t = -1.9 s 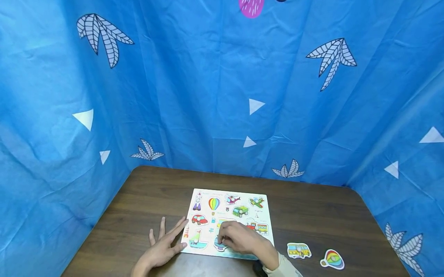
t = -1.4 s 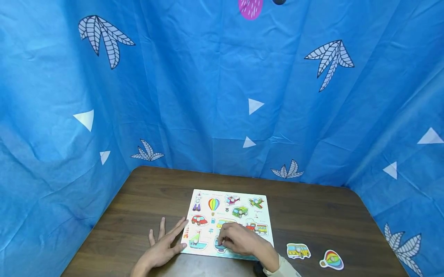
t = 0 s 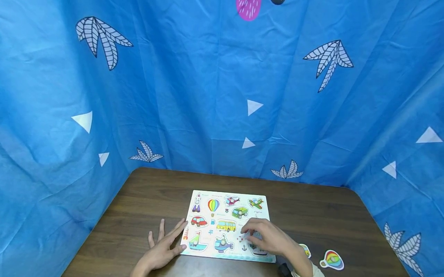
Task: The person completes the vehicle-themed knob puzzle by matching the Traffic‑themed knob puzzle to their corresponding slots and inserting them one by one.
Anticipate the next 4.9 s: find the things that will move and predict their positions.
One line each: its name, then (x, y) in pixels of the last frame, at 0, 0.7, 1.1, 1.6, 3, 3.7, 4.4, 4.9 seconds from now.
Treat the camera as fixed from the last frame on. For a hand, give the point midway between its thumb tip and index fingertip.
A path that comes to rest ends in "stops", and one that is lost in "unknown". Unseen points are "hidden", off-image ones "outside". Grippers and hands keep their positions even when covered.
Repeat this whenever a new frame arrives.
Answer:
yellow bus puzzle piece: (304, 250) (304, 250) (304, 250) (299, 252) (291, 247) (268, 234) (246, 228) (229, 226)
right hand: (243, 240) (278, 244) (292, 251) (297, 259) (291, 254) (266, 239) (242, 232) (228, 230)

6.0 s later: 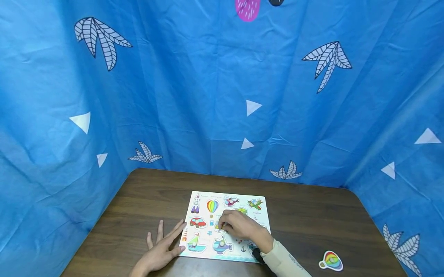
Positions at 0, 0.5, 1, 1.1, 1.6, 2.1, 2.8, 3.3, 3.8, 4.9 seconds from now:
rainbow hot-air balloon puzzle piece: (332, 261) (332, 261) (332, 261) (332, 261) (332, 261) (332, 261) (332, 261) (331, 261) (332, 261) (306, 239)
right hand: (220, 231) (220, 228) (249, 226) (256, 227) (279, 234) (298, 241) (327, 258) (330, 264) (329, 265) (303, 241)

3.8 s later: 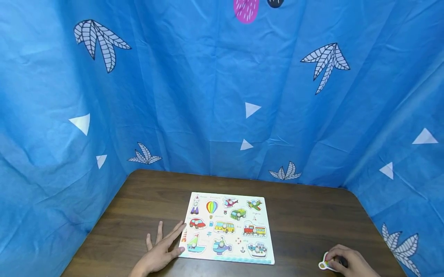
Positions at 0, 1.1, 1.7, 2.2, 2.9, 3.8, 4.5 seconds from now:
rainbow hot-air balloon puzzle piece: (331, 262) (305, 240) (278, 227) (260, 221) (235, 212) (211, 208) (211, 207)
right hand: (329, 265) (302, 241) (275, 227) (257, 223) (231, 212) (208, 208) (206, 209)

